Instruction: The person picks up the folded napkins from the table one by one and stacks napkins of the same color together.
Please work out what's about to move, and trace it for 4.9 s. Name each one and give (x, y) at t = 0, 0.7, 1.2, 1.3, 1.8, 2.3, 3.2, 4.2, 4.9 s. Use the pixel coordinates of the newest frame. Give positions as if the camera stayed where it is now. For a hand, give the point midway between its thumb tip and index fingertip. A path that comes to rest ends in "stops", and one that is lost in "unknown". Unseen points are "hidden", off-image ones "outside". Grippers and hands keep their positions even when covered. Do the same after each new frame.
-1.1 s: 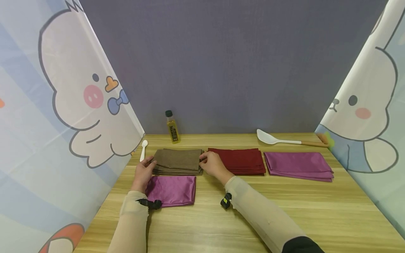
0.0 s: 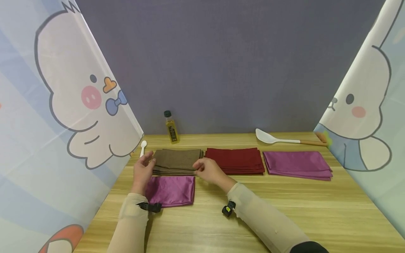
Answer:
left hand: (150, 157) (147, 167) (141, 173) (141, 174) (142, 178) (147, 182) (150, 185) (150, 183) (149, 181)
right hand: (192, 173) (188, 179) (188, 184) (187, 185) (188, 186) (190, 187) (193, 191) (197, 188) (196, 178)

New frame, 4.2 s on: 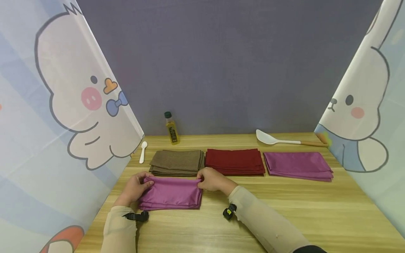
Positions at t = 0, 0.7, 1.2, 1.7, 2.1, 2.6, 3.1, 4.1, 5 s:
purple satin napkin: (172, 193) (174, 189) (174, 185) (177, 184) (178, 183) (182, 179) (186, 175) (203, 168) (222, 161)
left hand: (150, 184) (149, 182) (149, 179) (153, 182) (153, 183) (155, 178) (158, 173) (174, 166) (190, 158)
right hand: (197, 189) (196, 178) (196, 172) (200, 167) (201, 165) (204, 161) (209, 157) (228, 151) (248, 147)

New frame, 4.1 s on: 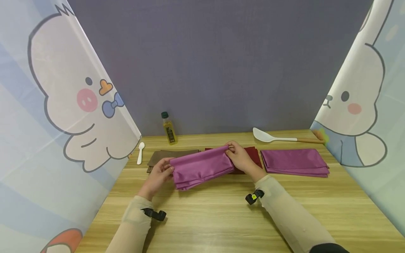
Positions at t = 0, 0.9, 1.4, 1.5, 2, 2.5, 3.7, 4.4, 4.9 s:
purple satin napkin: (201, 167) (219, 160) (229, 158) (231, 158) (239, 156) (247, 155) (268, 158) (277, 158) (284, 158)
left hand: (172, 166) (188, 158) (198, 154) (199, 153) (208, 150) (217, 149) (239, 152) (250, 153) (259, 157)
right hand: (226, 150) (245, 146) (255, 145) (257, 144) (266, 143) (275, 141) (294, 148) (304, 148) (309, 149)

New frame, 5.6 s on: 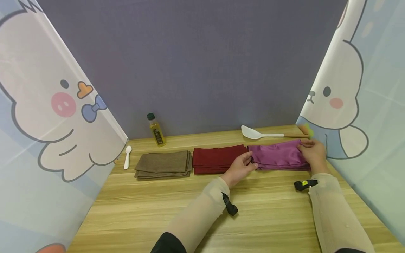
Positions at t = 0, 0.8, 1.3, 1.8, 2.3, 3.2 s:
left hand: (257, 160) (260, 161) (262, 163) (262, 163) (261, 162) (235, 155)
right hand: (305, 145) (307, 148) (310, 150) (311, 150) (312, 150) (295, 136)

